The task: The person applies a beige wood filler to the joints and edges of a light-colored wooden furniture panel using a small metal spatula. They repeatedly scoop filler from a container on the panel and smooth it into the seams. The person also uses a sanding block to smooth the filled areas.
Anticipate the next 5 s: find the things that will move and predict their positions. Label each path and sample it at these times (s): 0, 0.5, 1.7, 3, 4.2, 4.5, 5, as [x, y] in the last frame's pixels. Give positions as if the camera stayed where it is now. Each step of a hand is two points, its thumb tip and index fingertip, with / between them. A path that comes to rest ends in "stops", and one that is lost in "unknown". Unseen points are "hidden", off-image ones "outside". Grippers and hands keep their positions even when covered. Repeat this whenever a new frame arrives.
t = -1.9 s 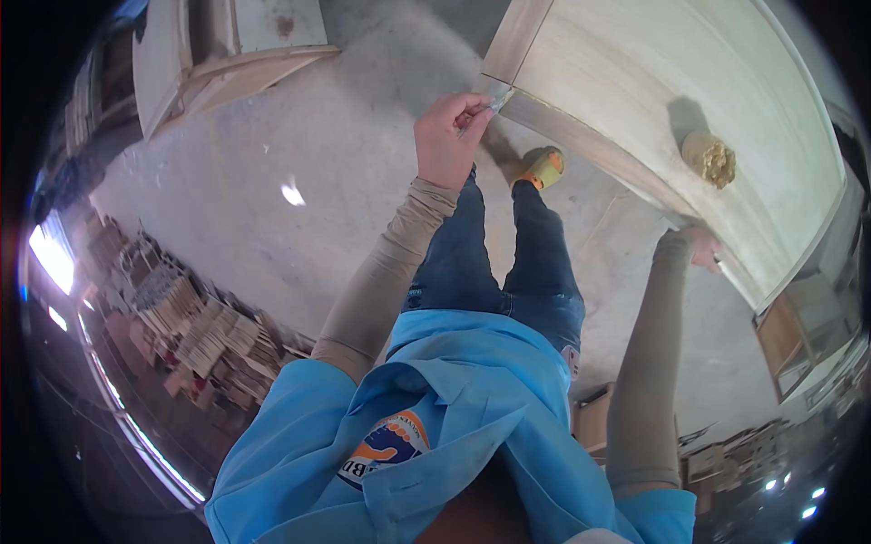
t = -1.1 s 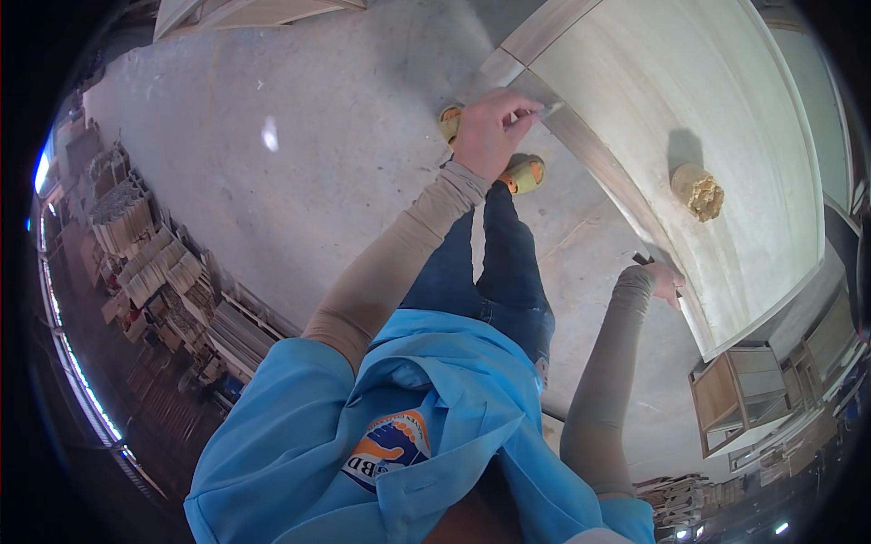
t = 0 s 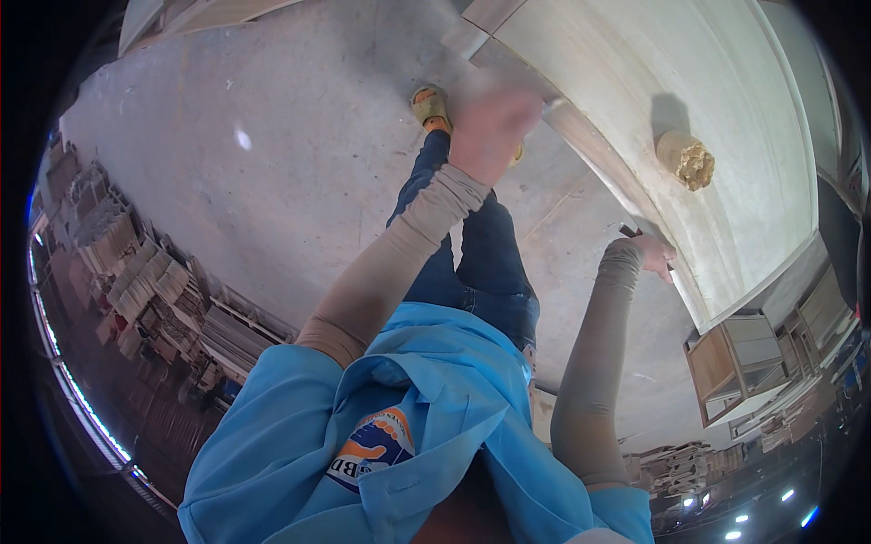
small metal spatula: [531, 112] [551, 121] [437, 35] [428, 9] outside outside outside
left hand: [533, 117]/[537, 105] [544, 126]/[549, 115] [454, 43]/[464, 33] [447, 32]/[477, 33] [466, 37]/[472, 34] [464, 22]/[464, 22] [452, 18]/[457, 17]
right hand: [675, 255]/[667, 279] [668, 251]/[665, 277] [671, 250]/[669, 273] [659, 250]/[657, 269] [659, 246]/[657, 267] stops

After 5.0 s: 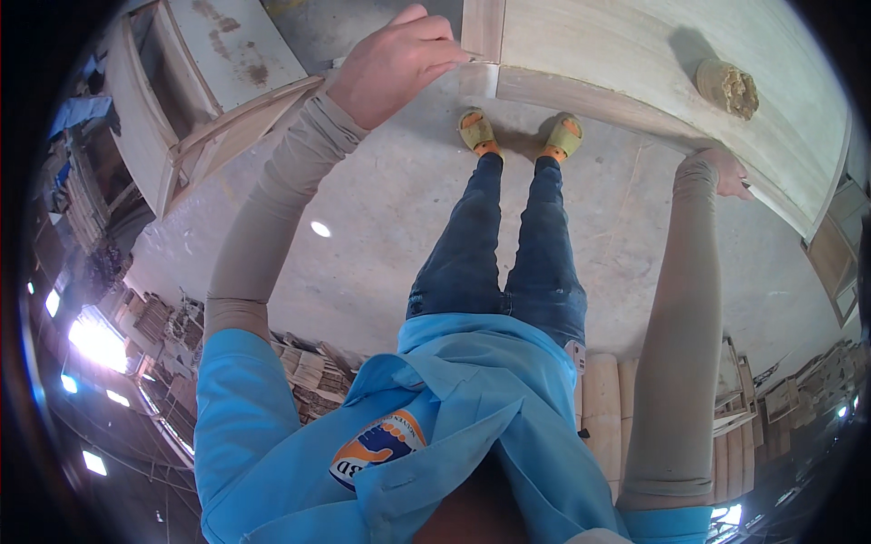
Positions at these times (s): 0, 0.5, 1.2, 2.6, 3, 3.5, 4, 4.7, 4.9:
small metal spatula: [411, 60] [597, 20] hidden [419, 56] [428, 70] [411, 67] [416, 70] [405, 63] [408, 63]
left hand: [454, 70]/[457, 65] [630, 43]/[630, 42] [738, 75]/[728, 67] [429, 57]/[429, 52] [455, 65]/[453, 62] [458, 72]/[466, 66] [449, 76]/[463, 71] [444, 69]/[455, 60] [439, 72]/[457, 62]

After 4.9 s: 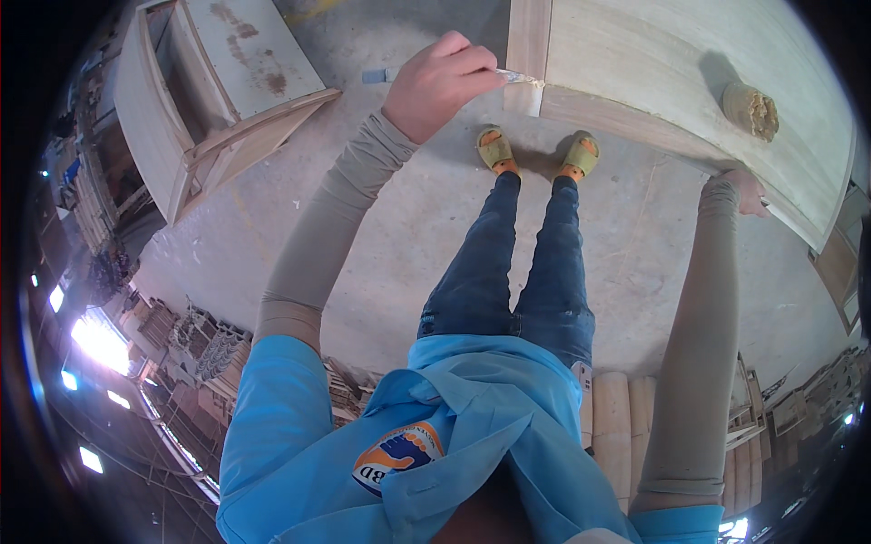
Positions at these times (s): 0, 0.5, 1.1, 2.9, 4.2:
small metal spatula: [449, 76] [449, 76] [442, 74] [483, 125] [470, 129]
left hand: [479, 87]/[499, 78] [476, 87]/[500, 79] [472, 83]/[487, 76] [505, 108]/[499, 97] [511, 101]/[506, 90]

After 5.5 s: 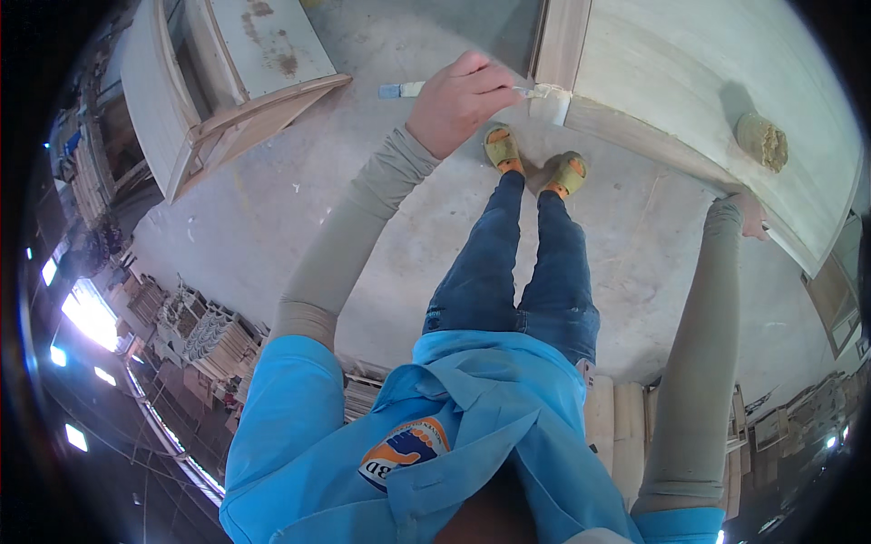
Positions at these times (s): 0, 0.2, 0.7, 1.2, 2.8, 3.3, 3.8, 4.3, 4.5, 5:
small metal spatula: [463, 90] [461, 79] [467, 81] [455, 78] [488, 52] [465, 40] [480, 51] [493, 51] [489, 60] [493, 67]
left hand: [503, 101]/[518, 95] [509, 92]/[521, 85] [514, 95]/[524, 88] [489, 93]/[512, 85] [539, 89]/[543, 87] [513, 77]/[513, 73] [528, 76]/[530, 71] [530, 78]/[534, 71] [534, 84]/[537, 78] [537, 88]/[538, 80]

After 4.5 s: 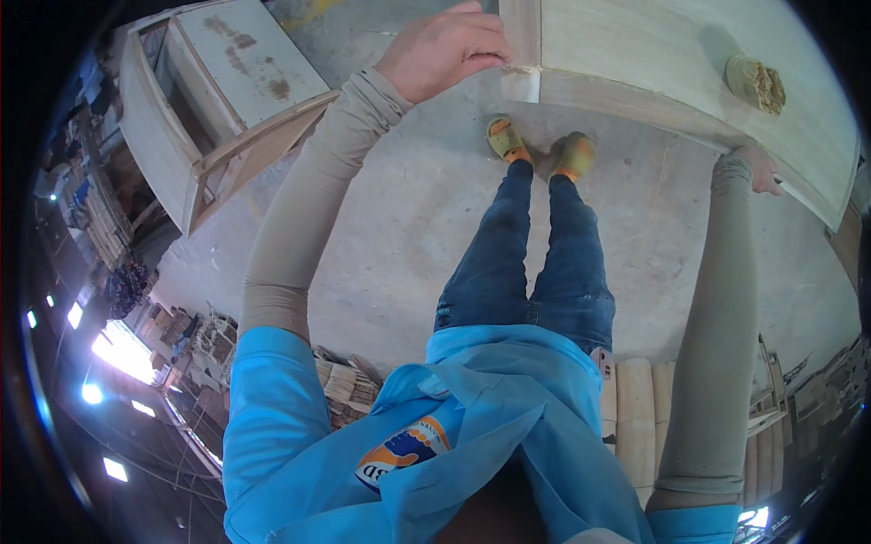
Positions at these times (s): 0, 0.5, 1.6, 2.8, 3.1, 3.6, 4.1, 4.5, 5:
small metal spatula: [449, 53] [455, 59] [446, 94] [457, 105] [447, 98] [460, 108] [472, 118] [470, 120] [463, 143]
left hand: [499, 67]/[501, 61] [502, 70]/[503, 62] [487, 78]/[480, 75] [501, 83]/[495, 82] [495, 76]/[488, 75] [515, 77]/[511, 73] [515, 79]/[510, 78] [520, 82]/[517, 85] [512, 108]/[506, 109]

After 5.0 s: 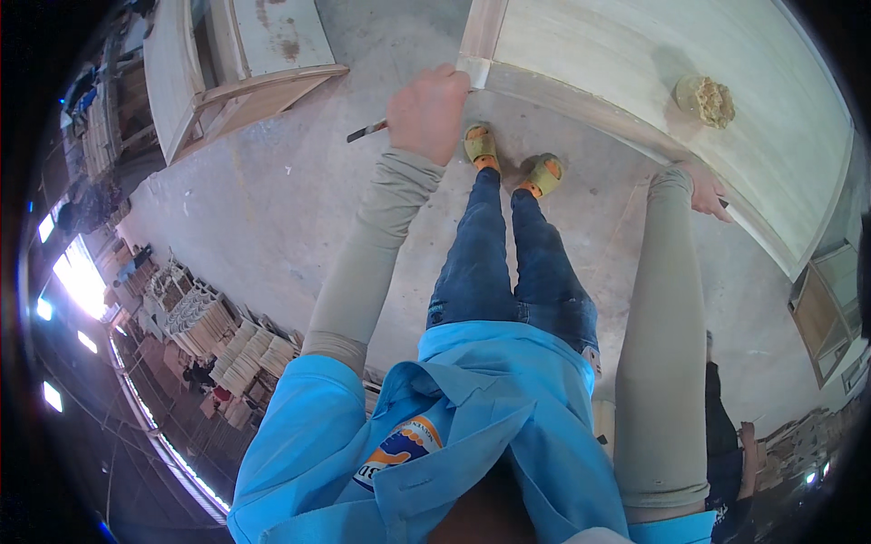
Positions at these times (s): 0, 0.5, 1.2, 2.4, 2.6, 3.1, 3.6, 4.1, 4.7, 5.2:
small metal spatula: [415, 113] [411, 78] [407, 72] [417, 85] [410, 89] [421, 50] [430, 34] [420, 36] [402, 32] [421, 32]
left hand: [465, 92]/[459, 92] [460, 66]/[459, 60] [464, 65]/[460, 60] [472, 68]/[469, 66] [468, 77]/[466, 73] [456, 60]/[456, 55] [471, 59]/[470, 57] [458, 57]/[452, 57] [429, 48]/[424, 46] [456, 58]/[452, 54]

